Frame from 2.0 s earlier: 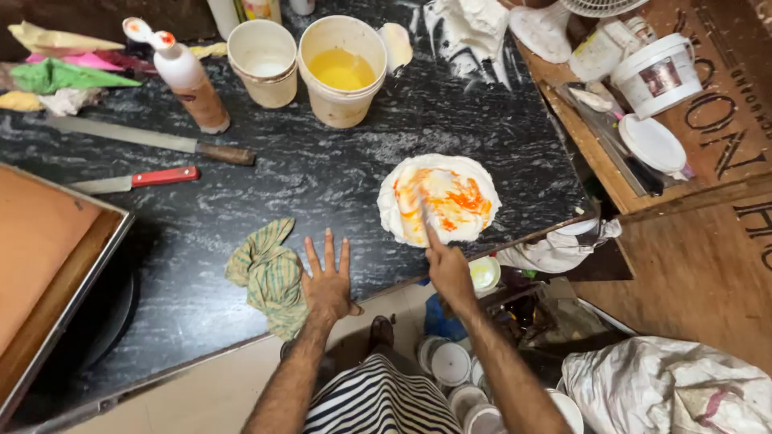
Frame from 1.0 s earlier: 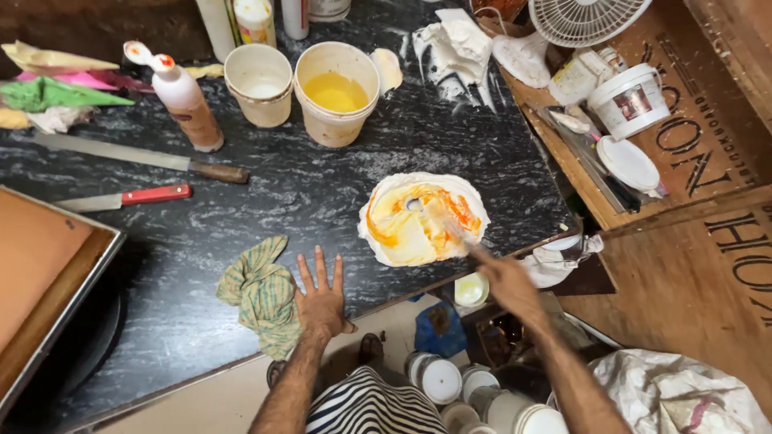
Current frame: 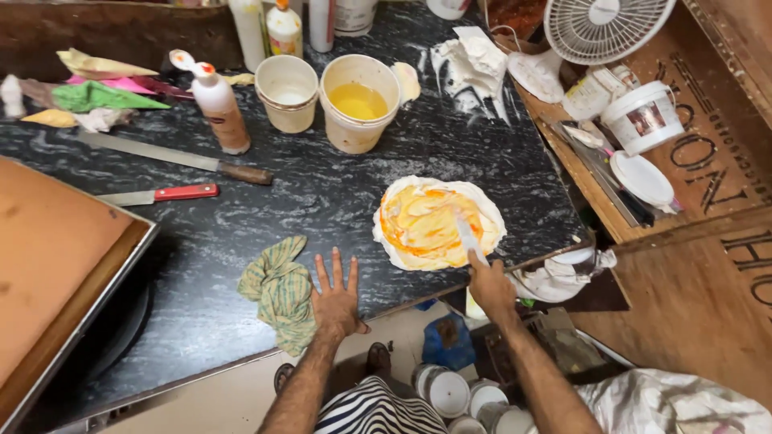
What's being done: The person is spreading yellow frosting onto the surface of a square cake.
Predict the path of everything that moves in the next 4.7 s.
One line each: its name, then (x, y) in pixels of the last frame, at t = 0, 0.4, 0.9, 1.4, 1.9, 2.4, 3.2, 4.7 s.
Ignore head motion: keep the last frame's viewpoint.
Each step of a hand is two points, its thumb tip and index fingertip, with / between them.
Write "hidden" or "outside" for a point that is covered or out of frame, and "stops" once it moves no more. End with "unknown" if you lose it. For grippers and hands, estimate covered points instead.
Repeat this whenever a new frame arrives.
palette knife with blue handle: (473, 248) (436, 254) (490, 247) (441, 235) (417, 254) (420, 264) (446, 238) (491, 262)
green checked cloth: (280, 292) (280, 292) (251, 292) stops
left hand: (368, 335)/(351, 255) (373, 336)/(350, 254) (351, 324)/(306, 253) (353, 324)/(307, 253) (352, 323)/(304, 254) (355, 319)/(306, 252) (353, 320)/(305, 251) (360, 319)/(310, 251)
right hand: (470, 275)/(460, 251) (446, 280)/(439, 254) (487, 269)/(490, 255) (444, 247)/(443, 236) (419, 275)/(418, 253) (432, 294)/(418, 267) (444, 252)/(443, 249) (487, 277)/(487, 262)

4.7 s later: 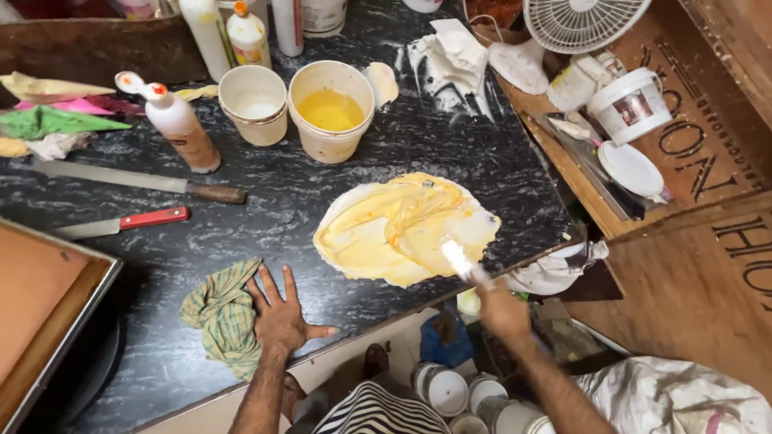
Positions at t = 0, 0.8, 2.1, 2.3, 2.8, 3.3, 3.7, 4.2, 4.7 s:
palette knife with blue handle: (473, 272) (388, 278) (448, 268) (450, 303) (477, 292) (373, 292) (476, 271) (480, 237) (435, 271)
right hand: (470, 289)/(469, 272) (399, 298)/(397, 286) (454, 271)/(447, 260) (458, 304)/(452, 314) (476, 306)/(488, 291) (377, 295)/(375, 273) (481, 302)/(478, 273) (486, 264)/(480, 249) (449, 301)/(445, 281)

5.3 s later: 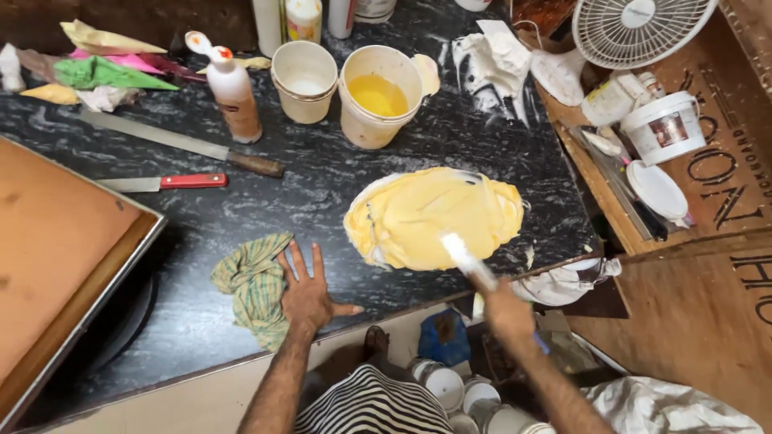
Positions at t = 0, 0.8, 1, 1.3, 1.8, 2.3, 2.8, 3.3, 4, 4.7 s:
palette knife with blue handle: (474, 269) (386, 271) (474, 275) (402, 281) (414, 296) (470, 265) (436, 261) (420, 251) (422, 283) (478, 249)
green checked cloth: (255, 288) (255, 288) (255, 288) (255, 288) (247, 298) (226, 302) (228, 305) (238, 305) (235, 301) (226, 308)
left hand: (359, 316)/(312, 247) (358, 319)/(311, 246) (358, 320)/(312, 248) (360, 322)/(313, 251) (326, 285)/(290, 264) (285, 285)/(249, 269) (268, 283)/(241, 292) (269, 288)/(261, 297) (270, 286)/(259, 291) (261, 291)/(238, 270)
right hand: (491, 300)/(471, 273) (397, 300)/(394, 299) (482, 309)/(472, 279) (419, 304)/(411, 289) (425, 332)/(417, 307) (474, 289)/(475, 277) (444, 290)/(440, 265) (430, 280)/(424, 260) (428, 309)/(423, 286) (475, 270)/(473, 249)

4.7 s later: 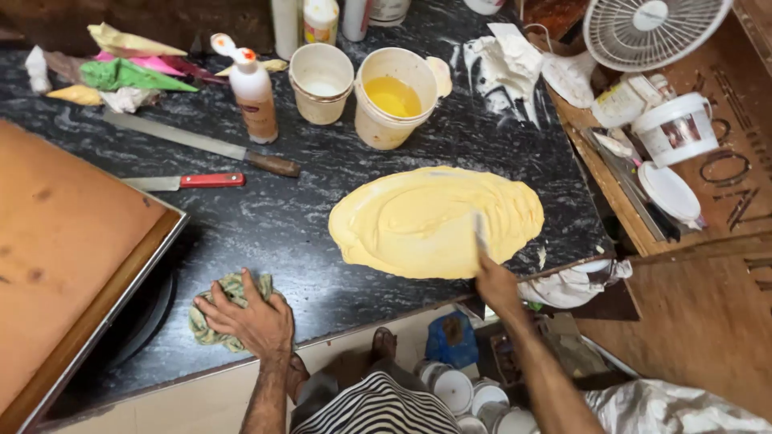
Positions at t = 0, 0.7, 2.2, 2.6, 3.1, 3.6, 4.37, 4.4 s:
palette knife with blue handle: (481, 247) (396, 265) (473, 235) (511, 266) (452, 266) (477, 305) (370, 301) (365, 297)
green checked cloth: (229, 311) (239, 313) (236, 313) (243, 314) (250, 310) (242, 316) (247, 318) (248, 319)
left hand: (265, 294)/(241, 273) (271, 286)/(248, 279) (268, 292)/(245, 272) (277, 294)/(261, 273) (280, 294)/(267, 277) (273, 294)/(260, 277) stops
right hand: (479, 269)/(477, 248) (406, 294)/(404, 283) (472, 258)/(472, 259) (506, 280)/(505, 266) (460, 308)/(450, 269) (495, 309)/(485, 311) (383, 311)/(388, 286) (378, 308)/(382, 283)

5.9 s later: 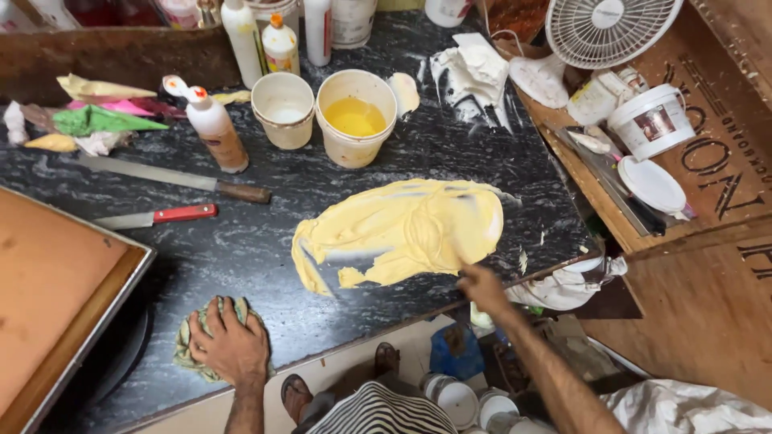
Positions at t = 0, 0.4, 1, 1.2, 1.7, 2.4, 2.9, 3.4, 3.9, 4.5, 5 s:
palette knife with blue handle: (461, 260) (477, 259) (379, 288) (468, 270) (468, 264) (485, 290) (354, 313) (495, 265) (409, 243) (408, 312) (468, 289)
right hand: (463, 284)/(457, 260) (471, 284)/(466, 264) (393, 322)/(386, 294) (485, 304)/(465, 275) (473, 297)/(466, 269) (487, 311)/(491, 288) (363, 320)/(354, 298) (497, 296)/(497, 272) (413, 262)/(419, 241) (424, 331)/(416, 310) (486, 321)/(470, 295)

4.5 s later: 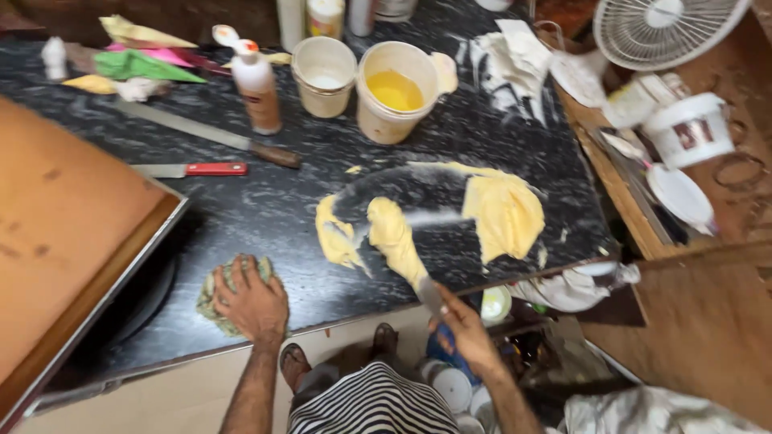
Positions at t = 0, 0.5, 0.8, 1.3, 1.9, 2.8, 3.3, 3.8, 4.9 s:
palette knife with blue handle: (427, 289) (485, 273) (406, 277) (424, 277) (493, 278) (515, 254) (405, 279) (394, 294) (379, 269)
right hand: (442, 309)/(435, 289) (501, 306)/(486, 280) (420, 313)/(413, 283) (444, 311)/(420, 281) (495, 303)/(499, 280) (512, 286)/(513, 256) (423, 325)/(412, 288) (415, 321)/(411, 306) (398, 298)/(401, 270)

